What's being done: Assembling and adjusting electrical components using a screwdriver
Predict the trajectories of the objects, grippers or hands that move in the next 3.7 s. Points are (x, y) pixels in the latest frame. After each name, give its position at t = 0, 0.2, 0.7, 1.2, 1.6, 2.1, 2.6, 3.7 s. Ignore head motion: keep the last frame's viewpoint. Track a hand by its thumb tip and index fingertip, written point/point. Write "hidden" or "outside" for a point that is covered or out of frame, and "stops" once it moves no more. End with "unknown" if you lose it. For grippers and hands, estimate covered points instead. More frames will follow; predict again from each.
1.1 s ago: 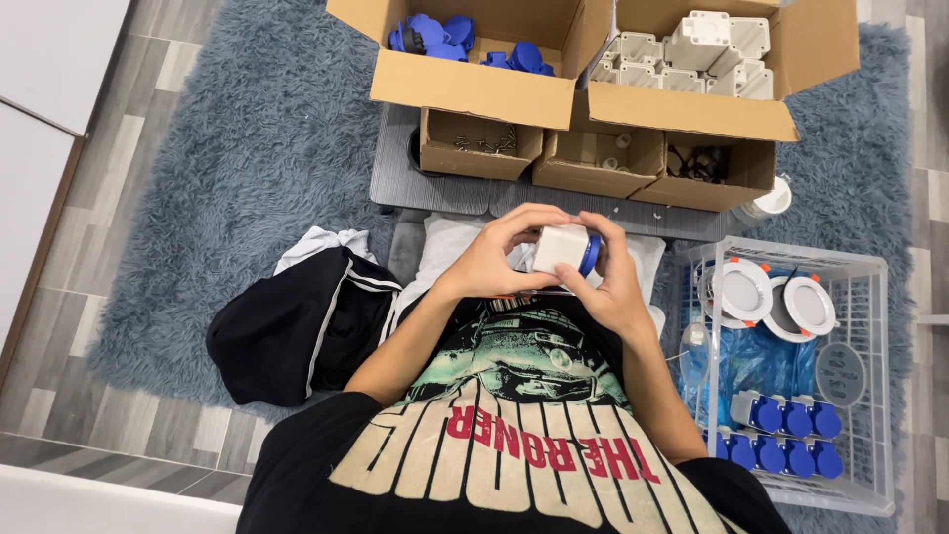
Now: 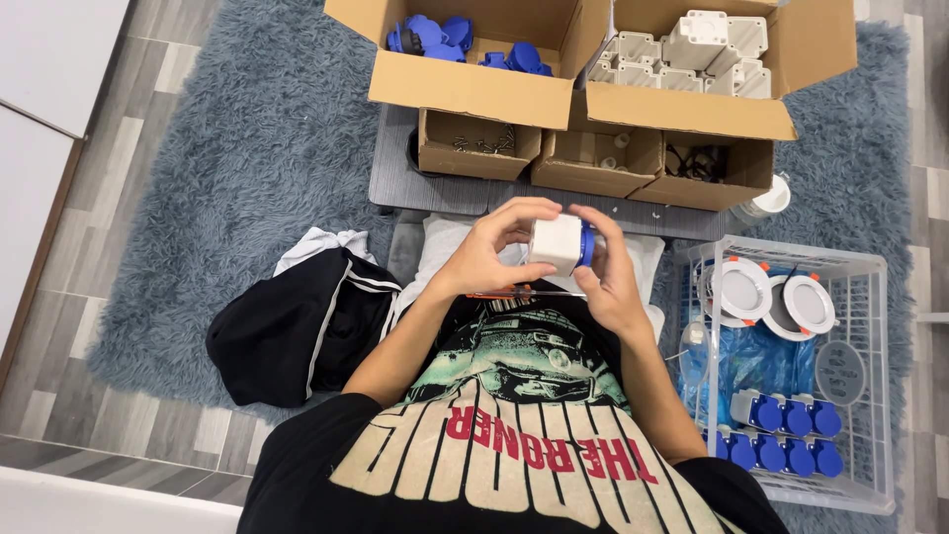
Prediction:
white socket box with blue cap: (562, 243) (560, 242) (563, 247) (560, 251) (562, 250) (566, 254) (558, 224) (739, 359)
left hand: (552, 274)/(555, 217) (553, 278)/(556, 219) (549, 275)/(553, 209) (547, 272)/(556, 219) (552, 285)/(560, 228) (554, 280)/(560, 221) (547, 259)/(552, 210) (536, 379)/(547, 378)
right hand: (574, 267)/(583, 209) (568, 262)/(588, 207) (556, 277)/(585, 228) (552, 283)/(574, 241) (577, 257)/(579, 215) (552, 279)/(581, 229) (567, 244)/(569, 191) (725, 366)/(739, 344)

